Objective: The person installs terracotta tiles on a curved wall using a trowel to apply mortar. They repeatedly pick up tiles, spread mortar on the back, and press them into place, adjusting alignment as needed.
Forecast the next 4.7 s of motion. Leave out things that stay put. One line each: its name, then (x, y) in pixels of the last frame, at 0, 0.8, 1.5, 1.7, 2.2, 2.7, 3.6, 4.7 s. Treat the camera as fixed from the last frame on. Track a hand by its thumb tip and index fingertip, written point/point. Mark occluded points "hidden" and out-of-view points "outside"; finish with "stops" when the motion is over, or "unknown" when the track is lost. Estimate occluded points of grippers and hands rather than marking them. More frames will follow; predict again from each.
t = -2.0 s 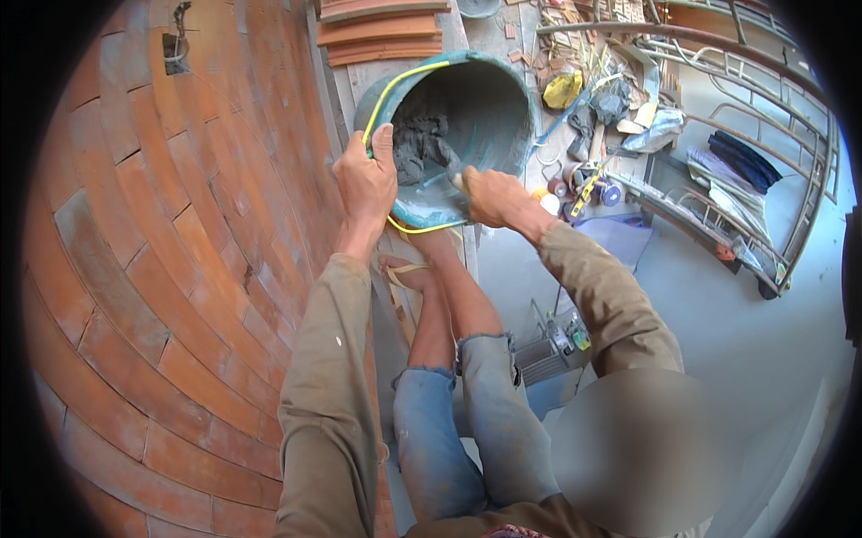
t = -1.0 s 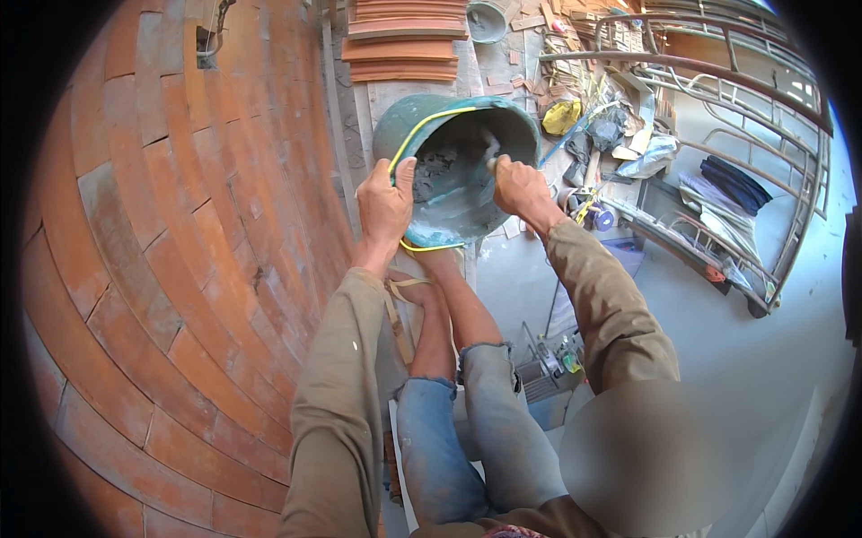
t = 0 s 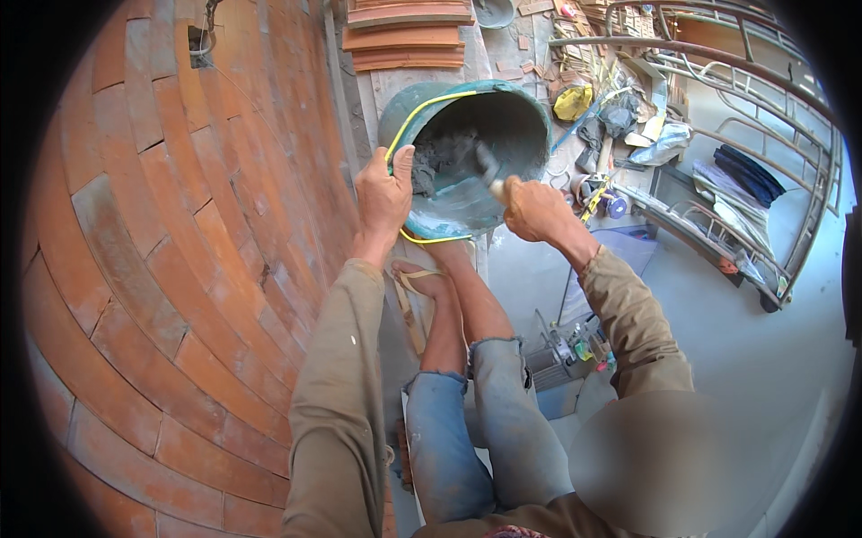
green bucket with yellow handle: (466, 160) (462, 163) (456, 151) (447, 152) (453, 150) (458, 149) (466, 158) (466, 155)
wooden-handled trowel: (492, 175) (457, 193) (449, 179) (480, 196) (453, 165) (455, 180) (444, 176) (497, 141)
left hand: (413, 147)/(392, 168) (404, 161)/(386, 179) (381, 141)/(373, 162) (369, 148)/(364, 166) (381, 145)/(375, 166) (391, 135)/(381, 158) (403, 144)/(387, 165) (410, 131)/(390, 150)
right hand: (511, 206)/(518, 196) (476, 216)/(476, 204) (477, 183)/(447, 190) (498, 208)/(483, 216) (452, 168)/(472, 186) (454, 184)/(471, 199) (451, 201)/(460, 191) (510, 158)/(519, 158)

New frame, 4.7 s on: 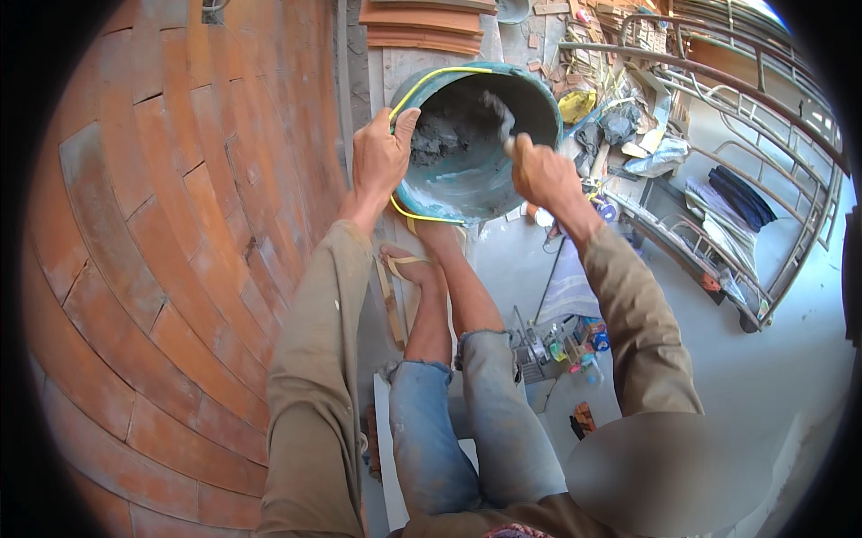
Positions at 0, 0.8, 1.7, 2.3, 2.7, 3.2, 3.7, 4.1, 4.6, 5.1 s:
green bucket with yellow handle: (474, 143) (476, 146) (468, 147) (474, 139) (475, 142) (438, 127) (441, 118) (439, 121) (443, 142) (443, 142)
wooden-handled trowel: (505, 132) (445, 181) (502, 218) (476, 146) (483, 136) (474, 146) stops
long terracotta tile: hidden hidden hidden hidden hidden (413, 18) (443, 22) (435, 25) (473, 6) (374, 283)
left hand: (420, 111)/(396, 129) (416, 128)/(396, 144) (426, 128)/(405, 148) (418, 106)/(401, 122) (427, 94)/(405, 107) (361, 112)/(351, 132) (379, 109)/(367, 133) (374, 110)/(362, 133) (345, 182)/(324, 175) (303, 519)/(93, 447)
right hand: (515, 150)/(523, 152) (456, 210)/(457, 201) (507, 228)/(515, 235) (488, 170)/(495, 165) (494, 169)/(498, 167) (480, 43)/(490, 37) (481, 33)/(482, 30) (487, 25)/(489, 27) (534, 27)/(535, 41) (727, 239)/(662, 226)

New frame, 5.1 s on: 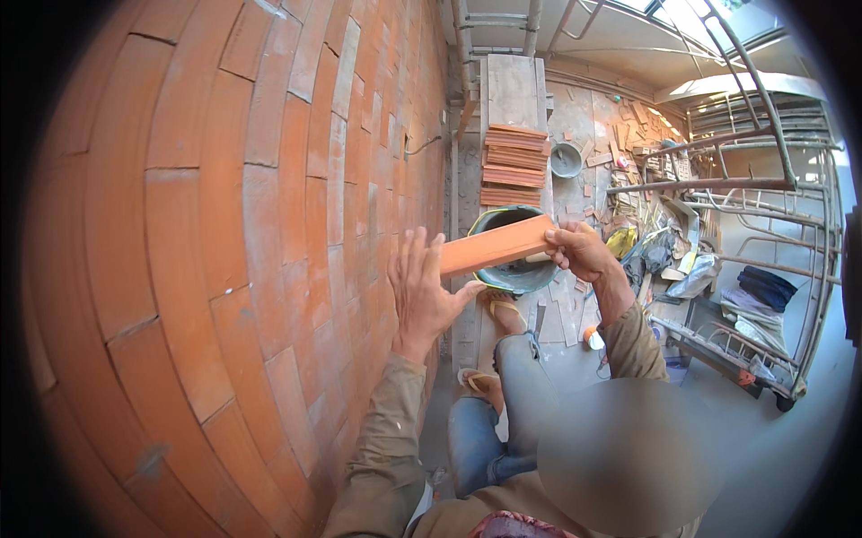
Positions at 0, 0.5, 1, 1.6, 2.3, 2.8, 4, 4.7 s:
wooden-handled trowel: (533, 258) (533, 258) (533, 258) (533, 258) (540, 280) (540, 298) (553, 327) (540, 307)
long terracotta tile: (496, 245) (480, 323) (457, 362) (465, 393) (484, 349) (507, 305) (505, 295) (499, 296)
left hand: (472, 277)/(436, 240) (467, 360)/(458, 358) (441, 370)/(468, 378) (460, 398)/(475, 407) (478, 355)/(493, 366) (499, 310)/(516, 313) (500, 302)/(510, 305) (499, 317)/(496, 309)
right hand: (549, 230)/(547, 237) (498, 281)/(509, 303) (513, 285)/(526, 291) (534, 259)/(537, 252) (543, 303)/(552, 297) (535, 328)/(545, 319) (560, 346)/(560, 330) (547, 330)/(549, 320)

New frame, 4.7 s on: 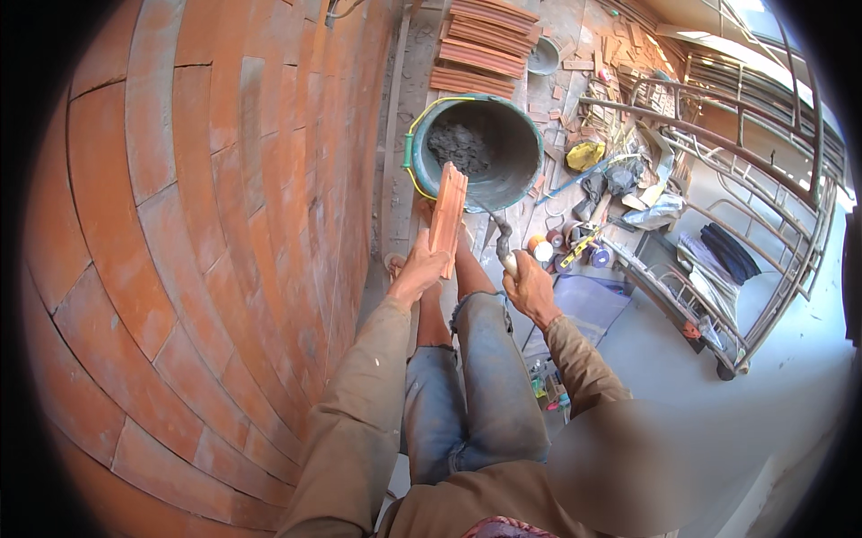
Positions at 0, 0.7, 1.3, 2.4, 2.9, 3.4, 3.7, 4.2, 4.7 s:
wooden-handled trowel: (502, 242) (467, 254) (416, 258) (425, 247) (451, 229) (486, 173) (473, 168) (481, 186) (481, 186)
long terracotta tile: (447, 219) (442, 216) (391, 227) (388, 239) (393, 247) (397, 260) (392, 272) (370, 381) outside
left hand: (446, 250)/(441, 236) (442, 264)/(437, 236) (397, 277)/(396, 248) (394, 290)/(393, 265) (393, 296)/(394, 268) (396, 315)/(405, 286) (396, 339)/(396, 300) (379, 438)/(374, 399) outside/(313, 537)
right hand: (508, 272)/(513, 259) (496, 276)/(500, 267) (450, 285)/(453, 273) (457, 275)/(460, 266) (470, 259)/(476, 246) (480, 185)/(484, 196) (462, 185)/(477, 172) (361, 301)/(345, 289) outside

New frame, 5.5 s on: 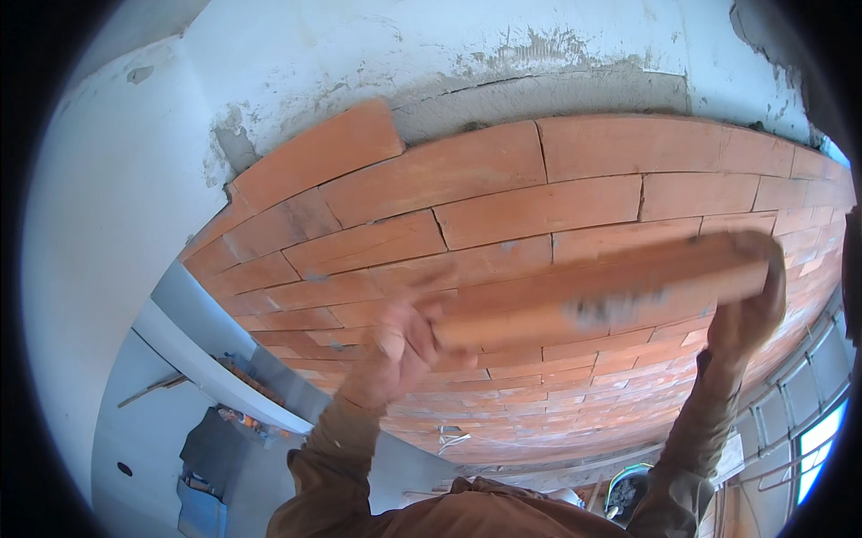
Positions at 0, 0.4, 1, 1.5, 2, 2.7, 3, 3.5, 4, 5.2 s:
long terracotta tile: (599, 293) (541, 59) (520, 103) (520, 102) (521, 104) (522, 101) (522, 105) (528, 83) (464, 5) (531, 97)
left hand: (400, 325)/(447, 273) (424, 95)/(407, 60) (423, 101)/(416, 96) (411, 119)/(408, 101) (414, 110)/(409, 104) (413, 114)/(409, 106) (412, 128)/(408, 107) (418, 115)/(410, 100) outside (437, 92)/(427, 94)
right hand: (721, 264)/(734, 241) (671, 75)/(672, 68) (618, 90)/(628, 97) (622, 93)/(635, 104) (624, 91)/(632, 100) (624, 86)/(631, 92) (622, 88)/(630, 94) (638, 49)/(638, 54) outside (601, 77)/(596, 68)

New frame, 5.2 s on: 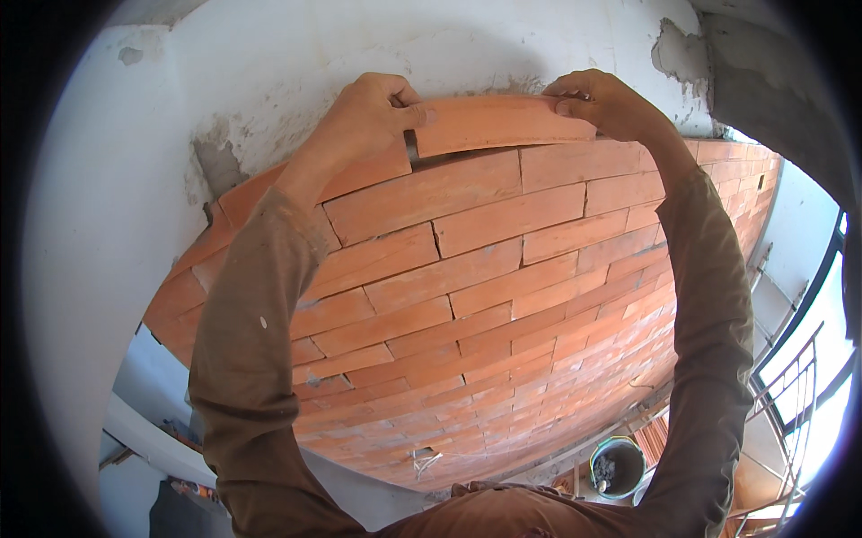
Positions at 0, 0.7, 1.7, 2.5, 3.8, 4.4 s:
left hand: (431, 115)/(415, 117) (408, 137)/(402, 123) (408, 126)/(395, 127) (407, 126)/(393, 127) (397, 111)/(384, 126) (397, 103)/(386, 123)
right hand: (559, 106)/(550, 98) (549, 100)/(538, 93) (581, 121)/(578, 109) (572, 130)/(574, 110) (572, 130)/(577, 107) (572, 116)/(576, 113)

